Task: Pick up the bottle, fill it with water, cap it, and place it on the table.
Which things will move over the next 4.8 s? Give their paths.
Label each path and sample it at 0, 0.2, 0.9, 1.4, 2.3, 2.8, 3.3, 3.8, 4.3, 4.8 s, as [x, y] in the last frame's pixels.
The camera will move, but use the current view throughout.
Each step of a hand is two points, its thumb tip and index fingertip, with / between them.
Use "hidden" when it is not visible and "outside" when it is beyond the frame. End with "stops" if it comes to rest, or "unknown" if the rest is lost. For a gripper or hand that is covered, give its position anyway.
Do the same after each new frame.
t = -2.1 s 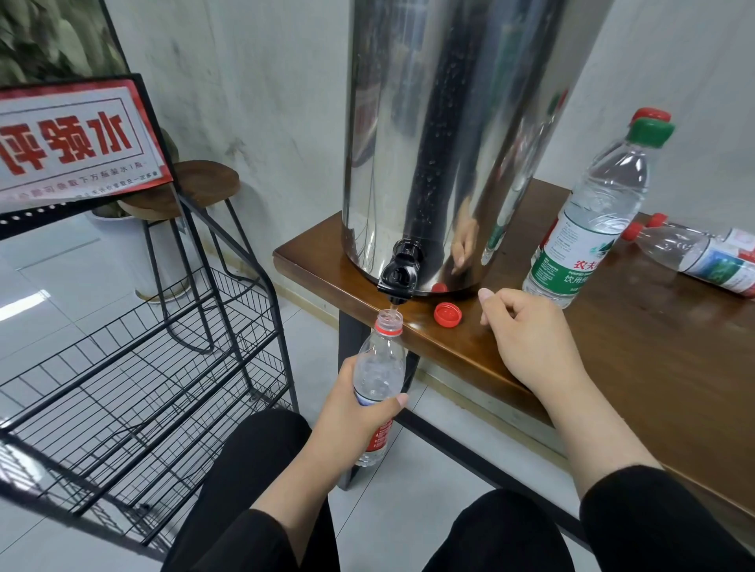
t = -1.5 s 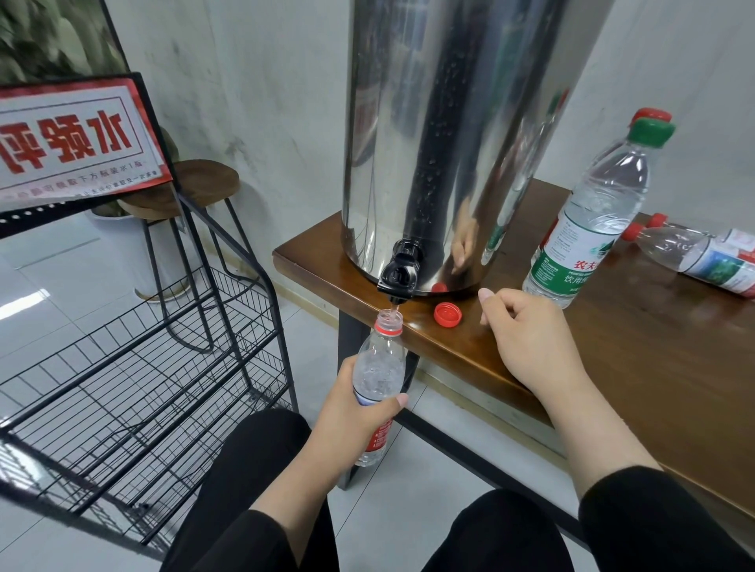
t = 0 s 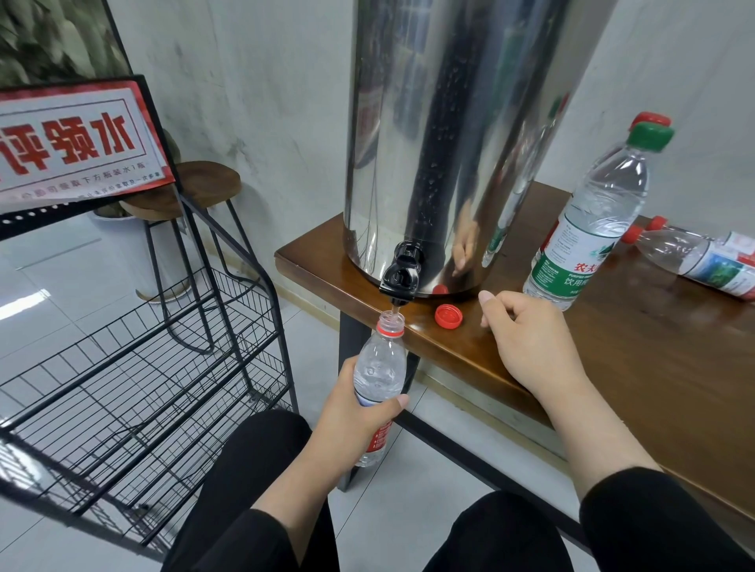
clear plastic bottle with red label: [379, 388] [379, 389] [379, 388] [378, 386] [378, 388] [378, 387] [377, 387] [379, 395] [414, 419] [430, 418]
red bottle cap: [448, 316] [448, 316] [448, 316] [448, 316] [448, 316] [448, 316] [448, 316] [448, 315] [470, 342] [484, 346]
black dispenser tap lever: [400, 281] [400, 281] [400, 281] [401, 281] [401, 281] [409, 233] stops
left hand: [406, 395]/[383, 358] [406, 396]/[383, 361] [406, 397]/[384, 362] [405, 397]/[383, 361] [407, 395]/[381, 357] [407, 396]/[382, 357] [405, 396]/[383, 357] [410, 406]/[388, 364] [441, 444]/[426, 387] [462, 448]/[443, 388]
right hand: [484, 291]/[484, 329] [484, 290]/[487, 330] [481, 282]/[472, 289] [385, 301]/[377, 252] [386, 300]/[377, 260] [398, 230]/[426, 270] [465, 243]/[448, 249] [434, 318]/[445, 303] [456, 369]/[448, 331] [476, 362]/[442, 317]

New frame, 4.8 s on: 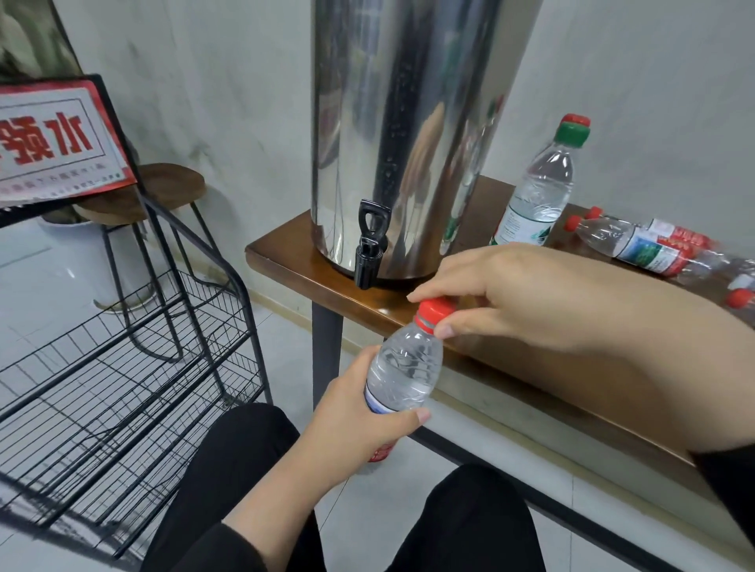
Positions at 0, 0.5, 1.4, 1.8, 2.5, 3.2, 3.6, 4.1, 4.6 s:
clear plastic bottle with red label: [396, 387] [397, 378] [437, 356] [544, 299] [579, 258] [587, 228] stops
red bottle cap: [435, 311] [432, 295] [492, 238] [618, 179] [633, 168] [636, 147] stops
clear plastic bottle with red label: hidden hidden hidden outside outside outside outside outside [560, 379]
red bottle cap: hidden hidden hidden hidden outside outside outside outside [621, 280]
left hand: [425, 410]/[407, 360] [429, 405]/[410, 350] [482, 381]/[465, 313] [596, 313]/[564, 263] [553, 308]/[541, 253] [531, 308]/[533, 301] [642, 364]/[636, 352] [670, 363]/[663, 328] [581, 387]/[563, 297]
right hand: [429, 326]/[401, 292] [421, 309]/[430, 301] [464, 208]/[476, 243] [608, 140]/[605, 189] [570, 271]/[601, 234] [592, 251]/[621, 219] outside outside [595, 261]/[581, 286]

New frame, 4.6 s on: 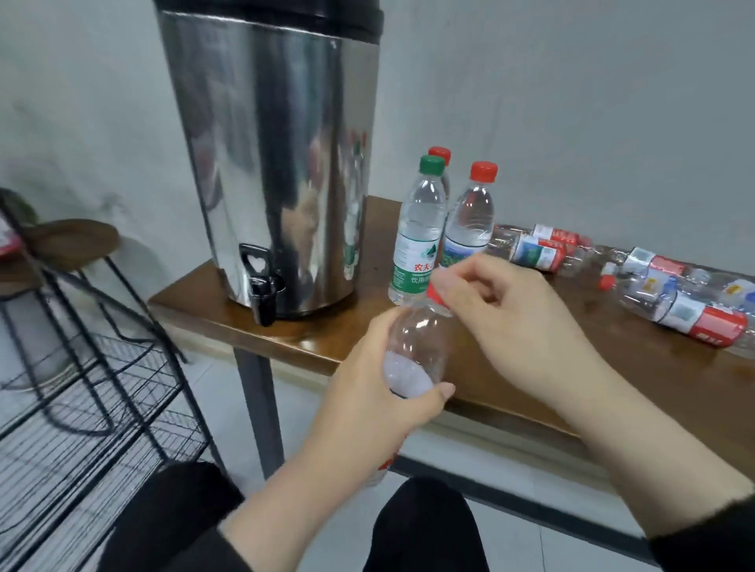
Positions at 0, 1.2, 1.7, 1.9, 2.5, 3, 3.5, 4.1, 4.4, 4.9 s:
clear plastic bottle with red label: [405, 383] [236, 474] [230, 434] [234, 421] [244, 402] [245, 403] [249, 407] [255, 406] stops
red bottle cap: [441, 290] [242, 341] [301, 274] [266, 257] [299, 277] [326, 293] [359, 312] [351, 322] [350, 318] [350, 325]
black dispenser tap lever: [256, 261] [256, 261] [256, 261] [255, 256] [253, 276] [258, 303] stops
left hand: [454, 385]/[422, 308] [294, 451]/[289, 384] [285, 411]/[254, 364] [285, 401]/[255, 357] [291, 386]/[259, 340] [292, 392]/[260, 345] [293, 400]/[262, 352] stops
right hand: [431, 276]/[437, 297] [251, 340]/[246, 344] [302, 234]/[289, 261] [233, 253]/[250, 267] [237, 272]/[251, 276] [309, 268]/[298, 264] [337, 305]/[344, 318] [344, 291]/[355, 330] [323, 318]/[343, 325] [318, 331]/[342, 327]

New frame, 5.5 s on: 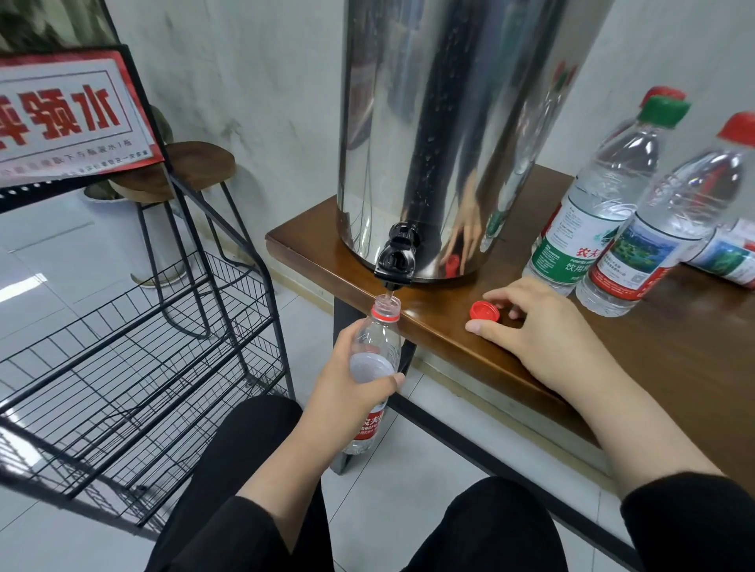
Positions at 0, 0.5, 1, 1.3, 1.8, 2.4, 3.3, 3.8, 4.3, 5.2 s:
right hand: [468, 323]/[481, 294] [457, 314]/[465, 299] stops

